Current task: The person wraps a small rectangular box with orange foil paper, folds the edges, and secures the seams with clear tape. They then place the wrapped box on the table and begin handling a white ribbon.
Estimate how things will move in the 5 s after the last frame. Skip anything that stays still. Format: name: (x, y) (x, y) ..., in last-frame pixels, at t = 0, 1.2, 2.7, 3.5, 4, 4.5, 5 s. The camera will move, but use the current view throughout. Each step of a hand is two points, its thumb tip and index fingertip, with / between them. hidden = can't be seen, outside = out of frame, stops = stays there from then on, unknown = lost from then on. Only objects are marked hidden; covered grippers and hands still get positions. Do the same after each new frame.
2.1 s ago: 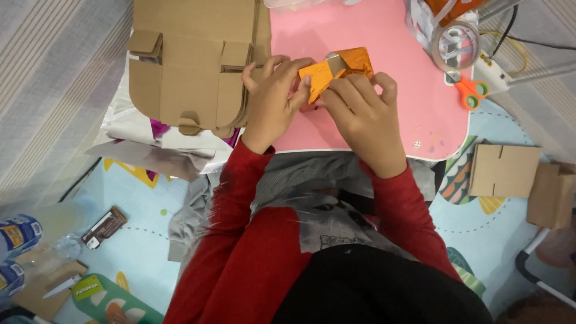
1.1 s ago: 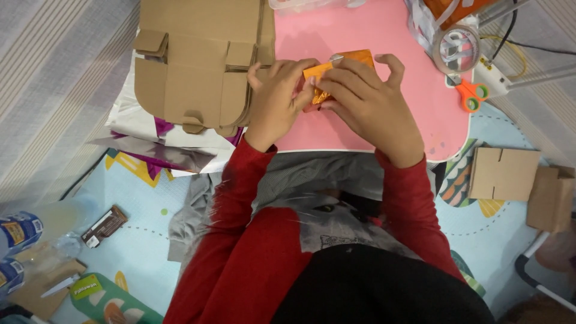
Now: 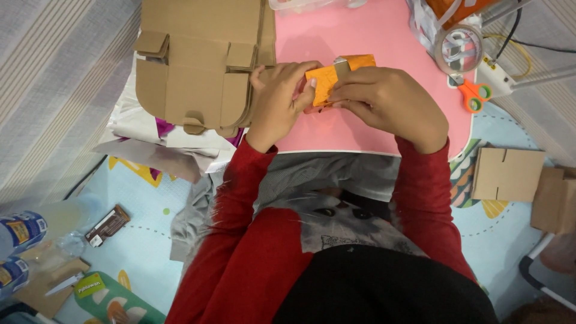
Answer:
left hand: (312, 83)/(319, 69) (312, 84)/(320, 71) (311, 78)/(320, 70) (316, 82)/(323, 70) (316, 80)/(323, 69) (310, 74)/(324, 66) (327, 119)/(333, 101)
right hand: (337, 102)/(330, 98) (343, 88)/(337, 90) (332, 102)/(334, 97) (331, 94)/(344, 78) (329, 84)/(338, 93) (337, 82)/(341, 83) (336, 86)/(343, 81)

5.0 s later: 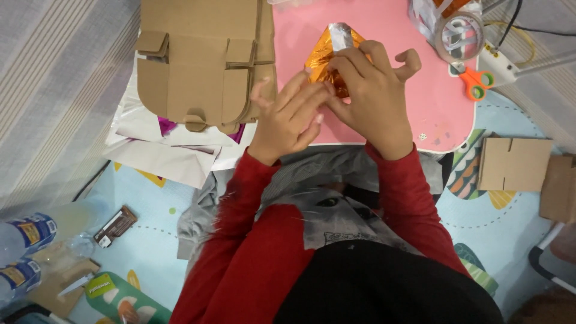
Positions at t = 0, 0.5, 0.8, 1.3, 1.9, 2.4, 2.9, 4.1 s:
left hand: (321, 111)/(327, 93) (309, 100)/(319, 81) (312, 90)/(322, 70) (311, 86)/(322, 66) (320, 76)/(324, 73) (320, 83)/(336, 48) (314, 84)/(338, 49) (338, 74)/(339, 53)
right hand: (328, 77)/(335, 72) (327, 78)/(331, 67) (319, 104)/(332, 47) (362, 80)/(367, 65) (366, 73)/(368, 61) (365, 67)/(363, 58) (365, 71)/(358, 61) (351, 80)/(351, 58)

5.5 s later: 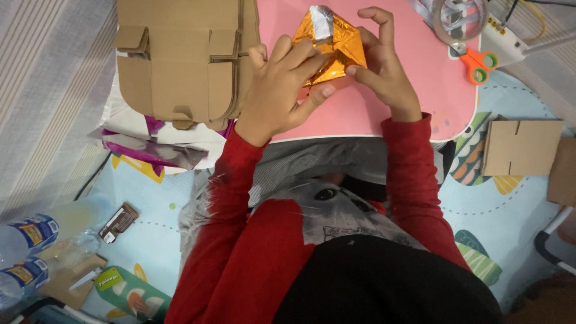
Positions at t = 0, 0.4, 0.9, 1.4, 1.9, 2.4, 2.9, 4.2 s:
small box wrapped in orange foil: (328, 50) (328, 50) (327, 50) (321, 57) (321, 56) (321, 55) (321, 55) (319, 61)
left hand: (334, 88)/(332, 57) (332, 78)/(328, 59) (320, 65)/(326, 19) (314, 59)/outside (313, 54)/(314, 38) (308, 50)/(309, 43) (310, 50)/(312, 40) (310, 48)/(314, 43)
right hand: (345, 67)/(361, 18) (340, 64)/(354, 25) (341, 61)/(328, 39) (338, 63)/(333, 49) (338, 59)/(333, 45) (338, 54)/(334, 42) (341, 45)/(334, 32) (347, 40)/(333, 38)

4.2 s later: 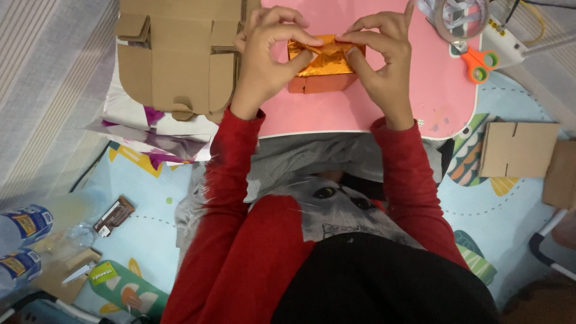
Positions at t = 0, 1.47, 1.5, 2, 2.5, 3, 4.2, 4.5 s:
small box wrapped in orange foil: (324, 62) (318, 60) (316, 60) (308, 55) (313, 56) (316, 53) (322, 74) (325, 76)
left hand: (315, 49)/(320, 44) (297, 69)/(303, 62) (294, 75)/(303, 63) (302, 65)/(304, 60) (304, 64)/(320, 43) (312, 64)/(326, 40) (320, 99)/(332, 64) (321, 94)/(332, 65)
right hand: (352, 42)/(339, 40) (326, 58)/(329, 42) (327, 55)/(327, 41) (329, 41)/(321, 32) (332, 49)/(321, 32) (332, 63)/outside (355, 65)/(361, 34) outside

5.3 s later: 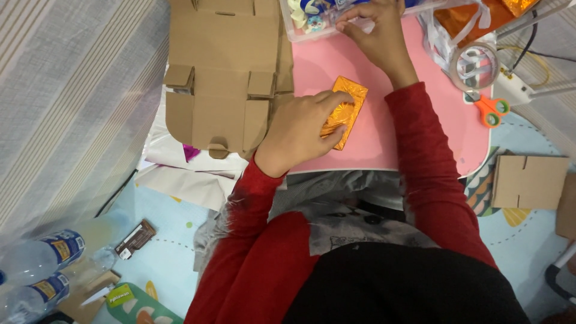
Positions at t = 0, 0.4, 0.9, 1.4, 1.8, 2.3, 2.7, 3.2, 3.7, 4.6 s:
clear plastic supply container: (351, 10) (349, 10) (338, 14) (330, 24) (316, 51) stops
piece of clear tape: hidden (342, 25) (349, 22) (349, 42) (351, 51) (364, 74) (379, 99) (351, 104) (350, 104) (344, 101)
left hand: (341, 127)/(350, 102) (342, 126)/(350, 102) (342, 127)/(350, 101) (341, 125)/(348, 99) (340, 125)/(348, 99) (339, 125)/(344, 98) (338, 122)/(346, 97) (339, 120)/(347, 97) (339, 119)/(346, 98) (336, 118)/(344, 91)
right hand: (333, 20)/(337, 24) (336, 17)/(338, 22) (347, 16)/(346, 22) (349, 31)/(350, 40) (348, 45)/(350, 53) (404, 70)/(403, 64) (379, 99)/(376, 95) (348, 106)/(347, 107) (348, 107)/(349, 110) (342, 104)/(341, 93)

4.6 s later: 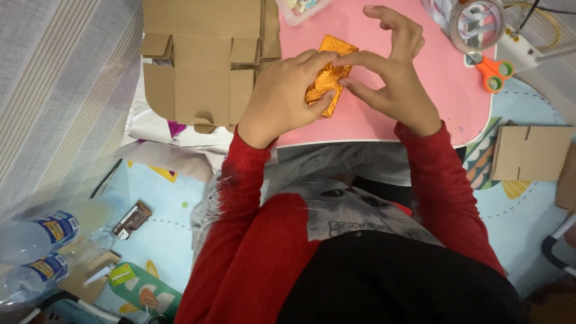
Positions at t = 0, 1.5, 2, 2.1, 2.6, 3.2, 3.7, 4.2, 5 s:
small box wrapped in orange foil: (330, 76) (326, 73) (322, 55) (329, 55) (346, 52) (353, 62) (353, 61) (359, 62) (362, 53)
left hand: (331, 90)/(338, 60) (329, 92)/(332, 48) (326, 86)/(269, 19) (324, 87)/(253, 24) (321, 89)/(303, 53) (329, 99)/(325, 67) (348, 117)/(364, 74) (372, 119)/(372, 83) (393, 72)/(377, 67)
right hand: (337, 76)/(336, 63) (362, 110)/(380, 80) (333, 131)/(329, 91) (354, 108)/(329, 71) (360, 86)/(401, 46) (367, 85)/(376, 69) (360, 92)/(367, 74) (371, 101)/(410, 71) (376, 90)/(375, 84)

